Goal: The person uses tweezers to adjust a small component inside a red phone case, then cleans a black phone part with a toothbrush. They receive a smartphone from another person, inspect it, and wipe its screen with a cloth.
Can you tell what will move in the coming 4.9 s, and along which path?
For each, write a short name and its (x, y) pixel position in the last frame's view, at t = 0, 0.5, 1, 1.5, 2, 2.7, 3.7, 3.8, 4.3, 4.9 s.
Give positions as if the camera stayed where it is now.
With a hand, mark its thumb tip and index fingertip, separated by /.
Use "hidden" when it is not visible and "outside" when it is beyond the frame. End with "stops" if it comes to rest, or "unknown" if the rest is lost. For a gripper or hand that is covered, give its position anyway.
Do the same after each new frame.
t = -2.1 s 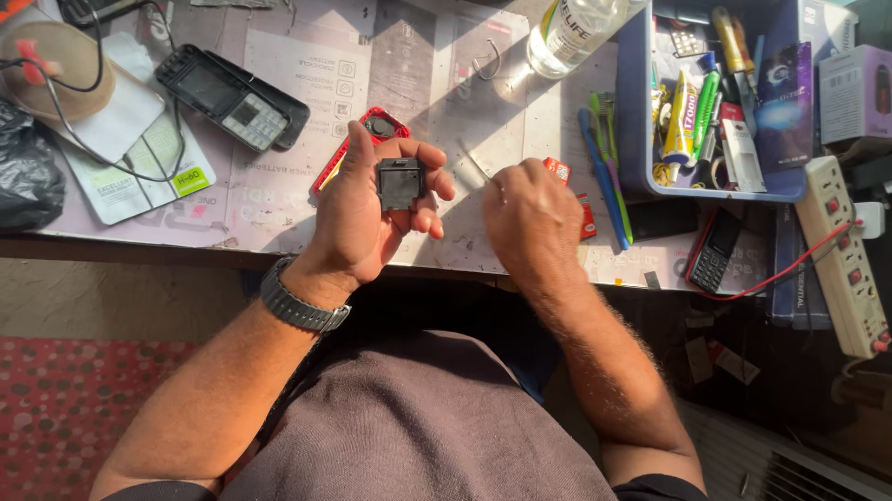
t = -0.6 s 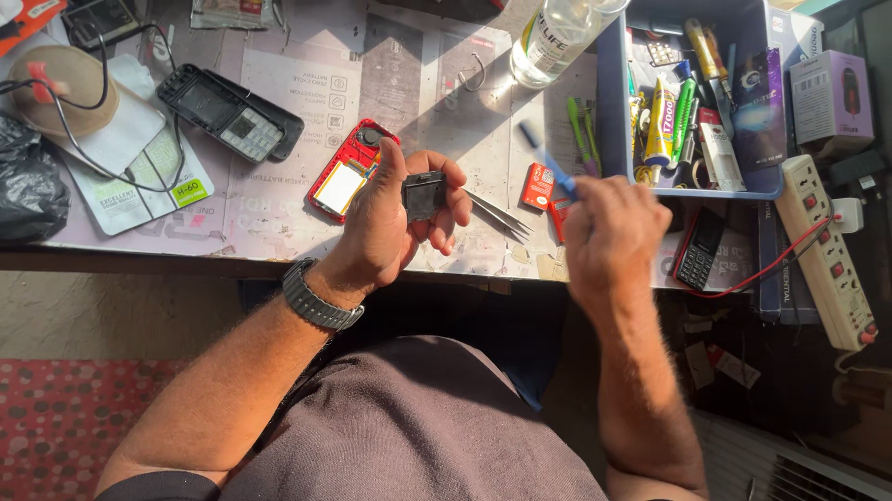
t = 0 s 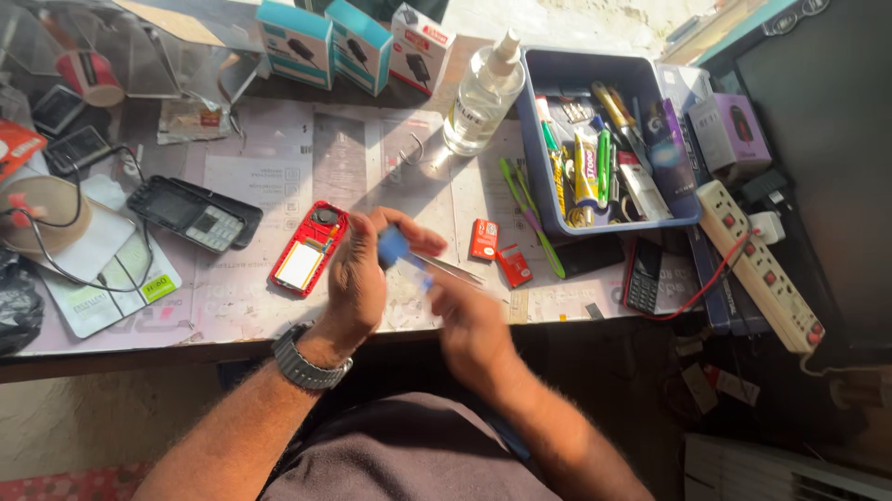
small black phone part: (386, 250) (404, 251) (413, 265) (422, 278) (423, 281) (390, 273) (431, 302) (432, 302) (446, 277) (427, 229)
blue toothbrush: (425, 278) (445, 271) (462, 284) (470, 298) (478, 269) (408, 300) (511, 275) stops
left hand: (348, 218)/(417, 237) (368, 217)/(439, 245) (416, 250)/(441, 252) (447, 302)/(446, 259) (413, 263)/(445, 253) (353, 251)/(417, 246) (416, 292)/(409, 281) (414, 295)/(409, 283) (355, 284)/(322, 248) (318, 265)/(286, 217)
right hand: (426, 296)/(421, 277) (446, 291)/(439, 281) (438, 301)/(452, 280) (440, 318)/(439, 292) (450, 295)/(446, 285) (422, 314)/(421, 306) (412, 341)/(414, 268) (412, 342)/(411, 270) (422, 308)/(426, 245) (409, 262)/(422, 223)

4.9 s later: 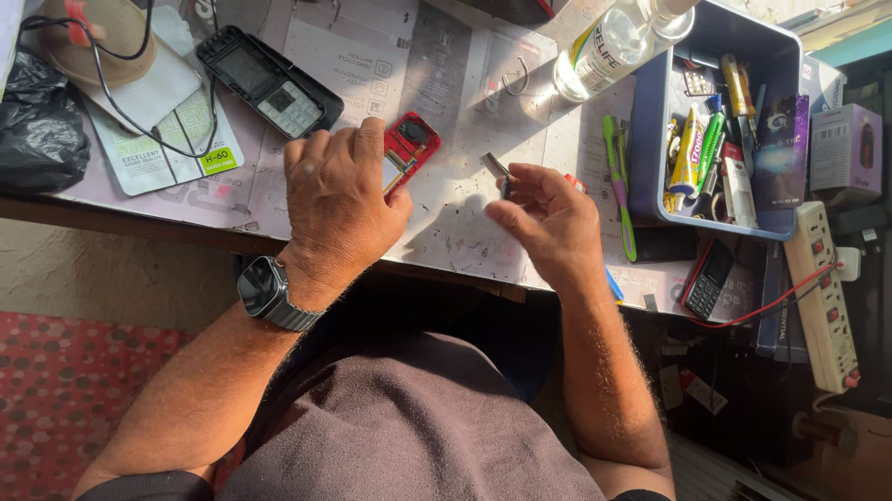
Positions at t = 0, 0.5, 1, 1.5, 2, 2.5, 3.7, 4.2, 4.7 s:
small black phone part: (499, 174) (444, 200) (469, 198) stops
pink-edged smartphone: hidden hidden (731, 41) (731, 41) (731, 41) (731, 41) (456, 227) (375, 248) (354, 266)
left hand: (391, 184)/(374, 122) (384, 195)/(364, 148) (463, 218)/(426, 172) (422, 207)/(393, 168) (462, 201)/(445, 162) outside (441, 238)/(445, 209) (327, 283)/(319, 251) (297, 295)/(281, 271)
right hand: (489, 207)/(509, 167) (441, 225)/(469, 181) (488, 242)/(513, 224) (494, 244)/(526, 222) (505, 258)/(531, 235) (510, 264)/(543, 252) (512, 240)/(489, 220) (435, 240)/(423, 223) (413, 255)/(405, 237)

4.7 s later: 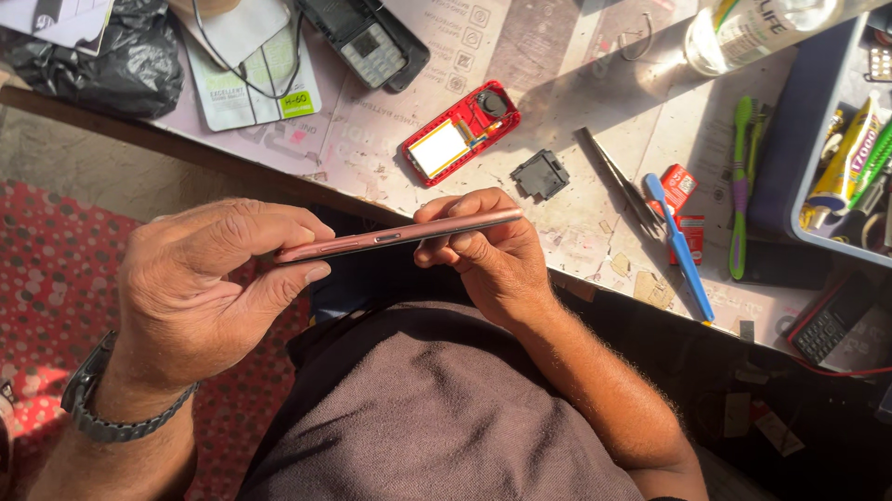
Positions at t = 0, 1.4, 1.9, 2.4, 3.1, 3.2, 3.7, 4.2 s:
pink-edged smartphone: (399, 237) (419, 356) (435, 339) (445, 336) (450, 338) (450, 340) (418, 335) (549, 64)
left hand: (327, 263)/(310, 236) (421, 374)/(392, 372) (433, 349)/(416, 346) (441, 350)/(417, 345) (436, 349)/(423, 345) (435, 350)/(419, 349) (388, 353)/(391, 340) (472, 70)/(487, 39)
right hand: (463, 235)/(459, 214) (449, 366)/(448, 341) (455, 354)/(454, 329) (458, 350)/(457, 332) (457, 351)/(458, 336) (455, 352)/(456, 337) (467, 330)/(465, 308) (569, 233)/(602, 181)

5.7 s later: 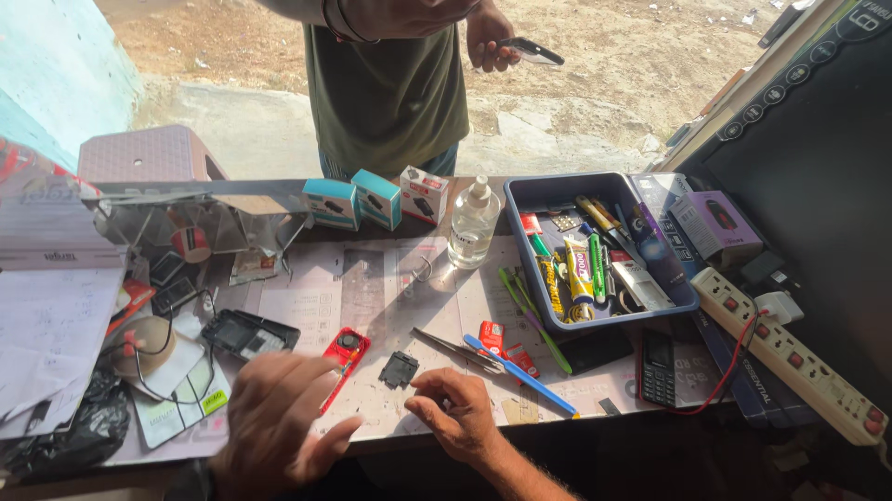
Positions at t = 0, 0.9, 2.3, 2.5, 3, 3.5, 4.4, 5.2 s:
red phone case: (339, 365) (339, 365) (339, 365) (339, 365) (339, 365) (339, 365) (338, 362) (336, 307)
pink-edged smartphone: hidden hidden (271, 58) (271, 58) (271, 58) (291, 121) outside (238, 386)
left hand: (356, 423)/(328, 377) (267, 393)/(217, 376) (258, 409)/(197, 385) (260, 399)/(200, 377) (292, 367)/(227, 346) (322, 142)/(332, 126) outside (255, 380)/(274, 373)
right hand: (406, 401)/(414, 383) (402, 404)/(409, 392) (420, 319)/(447, 333) (397, 376)/(400, 367) (405, 365)/(413, 356) (405, 361)/(413, 351) (354, 363)/(325, 355) (339, 420)/(328, 404)

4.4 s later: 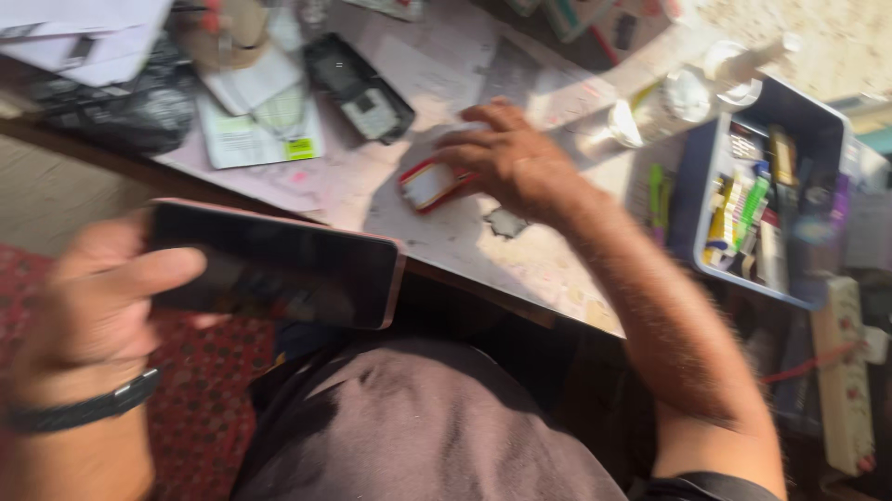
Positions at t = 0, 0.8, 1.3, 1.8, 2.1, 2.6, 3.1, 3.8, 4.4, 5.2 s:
red phone case: (446, 177) (526, 149) stops
pink-edged smartphone: (273, 264) (484, 192) (546, 207) (525, 181) (546, 200) (656, 208) (730, 150) (571, 244) (545, 236) (546, 228)
left hand: (179, 260)/(209, 245) (392, 161)/(409, 162) (441, 159)/(451, 161) (402, 146)/(413, 156) (413, 149)/(428, 155) (471, 175)/(456, 158) (448, 154)/(429, 143) (454, 208)/(454, 187) (427, 198)/(432, 173) (424, 177)/(434, 158)
right hand: (460, 186)/(435, 161) (462, 250)/(486, 238) (456, 239)/(505, 264) (553, 205)/(582, 216) (607, 150)/(616, 141) (543, 122)/(601, 77) (570, 215)/(709, 241) (568, 211)/(567, 183) (562, 203)/(555, 175) (558, 195)/(536, 169)

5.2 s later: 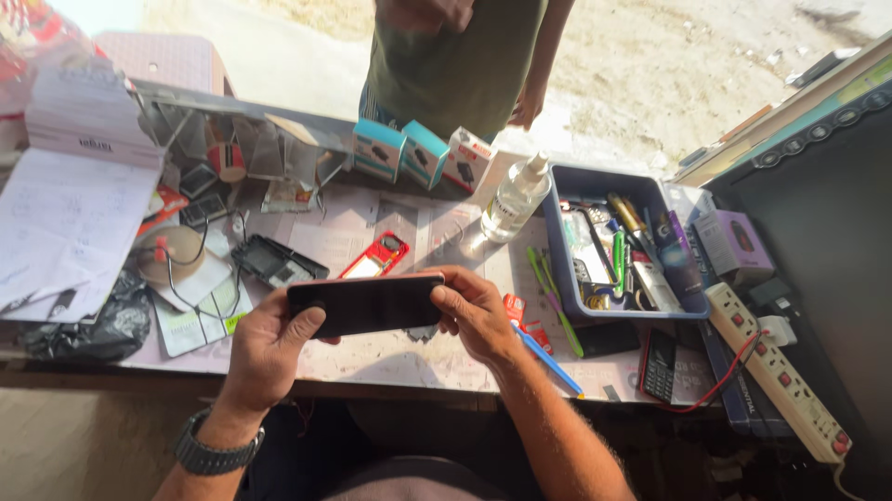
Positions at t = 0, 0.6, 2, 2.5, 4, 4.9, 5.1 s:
pink-edged smartphone: (365, 305) (354, 287) (306, 308) (316, 308) (348, 348) (387, 327) (401, 363)
left hand: (323, 306)/(332, 291) (324, 294)/(329, 274) (280, 306)/(284, 283) (295, 316)/(297, 288) (352, 449)/(344, 464) (391, 337)/(399, 329) (407, 368)/(413, 361)
right hand: (435, 288)/(418, 276) (432, 302)/(421, 298) (439, 315)/(441, 275) (381, 346)/(385, 324) (375, 353)/(380, 335) (409, 343)/(416, 318) (403, 368)/(410, 349)

